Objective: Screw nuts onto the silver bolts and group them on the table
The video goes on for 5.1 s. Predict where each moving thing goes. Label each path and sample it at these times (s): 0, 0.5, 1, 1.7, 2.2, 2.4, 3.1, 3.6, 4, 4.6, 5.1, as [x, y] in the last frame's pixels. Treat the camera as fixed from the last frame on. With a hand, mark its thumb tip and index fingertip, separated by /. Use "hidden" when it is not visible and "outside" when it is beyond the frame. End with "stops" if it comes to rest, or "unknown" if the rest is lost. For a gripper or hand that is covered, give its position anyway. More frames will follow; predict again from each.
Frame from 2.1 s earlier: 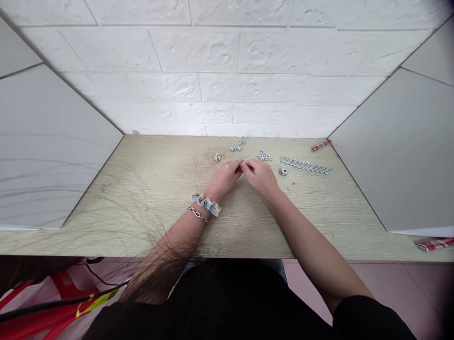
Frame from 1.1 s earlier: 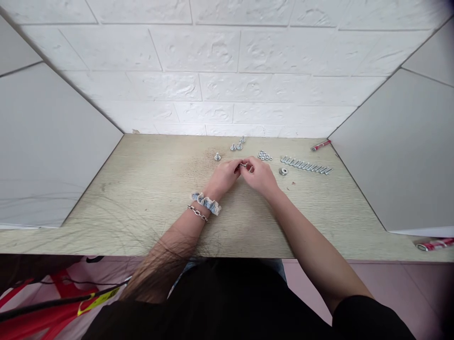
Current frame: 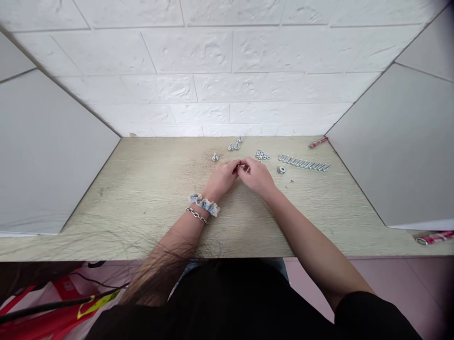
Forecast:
silver bolt with washer: [241, 166] [241, 164] [241, 164] [240, 164] [237, 169] [237, 170] [237, 172] [222, 146] stops
silver bolt: [281, 157] [281, 157] [281, 157] [281, 157] [281, 157] [281, 157] [281, 157] [281, 157] [281, 157] [260, 160] [240, 162]
left hand: [238, 170]/[244, 165] [238, 169]/[243, 164] [237, 169]/[243, 164] [239, 170]/[245, 165] [237, 173]/[240, 170] [239, 175]/[241, 173] [237, 177]/[238, 178] [228, 167]/[230, 168] [229, 168]/[233, 168] [232, 168]/[236, 168] [240, 167]/[240, 160]
right hand: [239, 167]/[238, 168] [240, 167]/[240, 169] [240, 167]/[238, 169] [239, 167]/[238, 169] [238, 169]/[236, 172] [239, 170]/[236, 174] [242, 170]/[243, 174] [237, 174]/[234, 178] [244, 167]/[240, 168] [285, 155]/[282, 155] [246, 158]/[247, 162]

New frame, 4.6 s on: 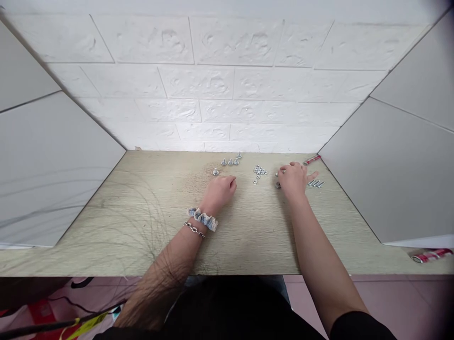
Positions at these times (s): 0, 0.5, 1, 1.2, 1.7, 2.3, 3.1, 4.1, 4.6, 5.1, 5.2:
silver bolt: [259, 175] [240, 177] [238, 174] [232, 170] [233, 174] [241, 180] stops
small silver hex nut: [255, 182] hidden hidden hidden hidden [246, 177] [244, 177] stops
left hand: [233, 182]/[236, 182] [241, 182]/[240, 175] [241, 176]/[240, 181] [236, 174]/[235, 172] [238, 178]/[240, 172] [244, 187]/[244, 168] [244, 186]/[243, 183] stops
right hand: [282, 171]/[280, 171] [246, 173]/[246, 177] [248, 172]/[245, 174] [255, 178]/[253, 179] [258, 182]/[255, 183] [247, 177]/[246, 176] [244, 179]/[243, 177] [244, 183]/[240, 179] stops

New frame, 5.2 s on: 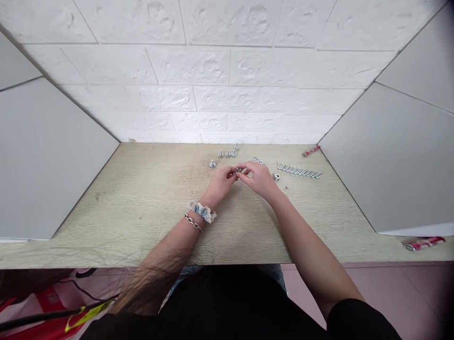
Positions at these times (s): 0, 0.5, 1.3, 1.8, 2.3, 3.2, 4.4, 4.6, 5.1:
small silver hex nut: [239, 170] [247, 175] [248, 177] [248, 177] [248, 177] hidden hidden hidden [245, 180]
flat silver washer: hidden hidden hidden [275, 178] [274, 177] [239, 172] [237, 169] [237, 169] [238, 173]
left hand: [239, 175]/[240, 176] [233, 175]/[234, 173] [235, 178]/[237, 175] [235, 178]/[238, 176] [235, 179]/[238, 177] [238, 178]/[241, 167] [242, 172]/[241, 172] [241, 171]/[241, 173] [240, 176]/[242, 177]
right hand: [239, 174]/[234, 169] [247, 178]/[247, 176] [276, 177]/[278, 171] [276, 180]/[277, 180] [276, 180]/[277, 179] [239, 178]/[239, 177] [248, 180]/[248, 183] stops

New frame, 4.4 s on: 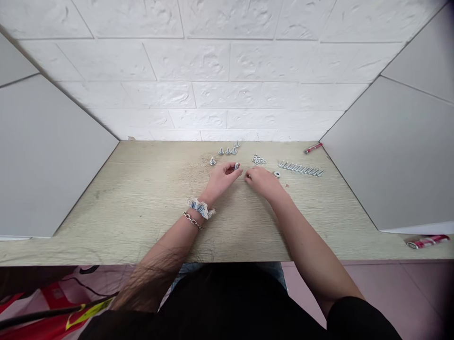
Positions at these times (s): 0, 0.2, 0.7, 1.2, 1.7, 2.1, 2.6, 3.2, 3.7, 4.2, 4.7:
small silver hex nut: hidden hidden [245, 177] [237, 170] [240, 170] hidden hidden hidden hidden hidden hidden
left hand: [242, 170]/[241, 169] [241, 169]/[241, 171] [240, 173]/[242, 175] [238, 174]/[242, 175] [237, 175]/[244, 174] [239, 174]/[241, 176] [238, 174]/[242, 175] [238, 175]/[241, 176] [238, 175]/[240, 178] [238, 178]/[241, 181] [239, 175]/[243, 175]
right hand: [248, 178]/[248, 181] [249, 177]/[248, 181] [249, 178]/[245, 182] [240, 172]/[235, 169] [241, 173]/[235, 172] [241, 171]/[234, 172] [241, 172]/[233, 173] [241, 173]/[235, 175] [241, 173]/[235, 175] [241, 176]/[235, 179] [237, 173]/[239, 173]

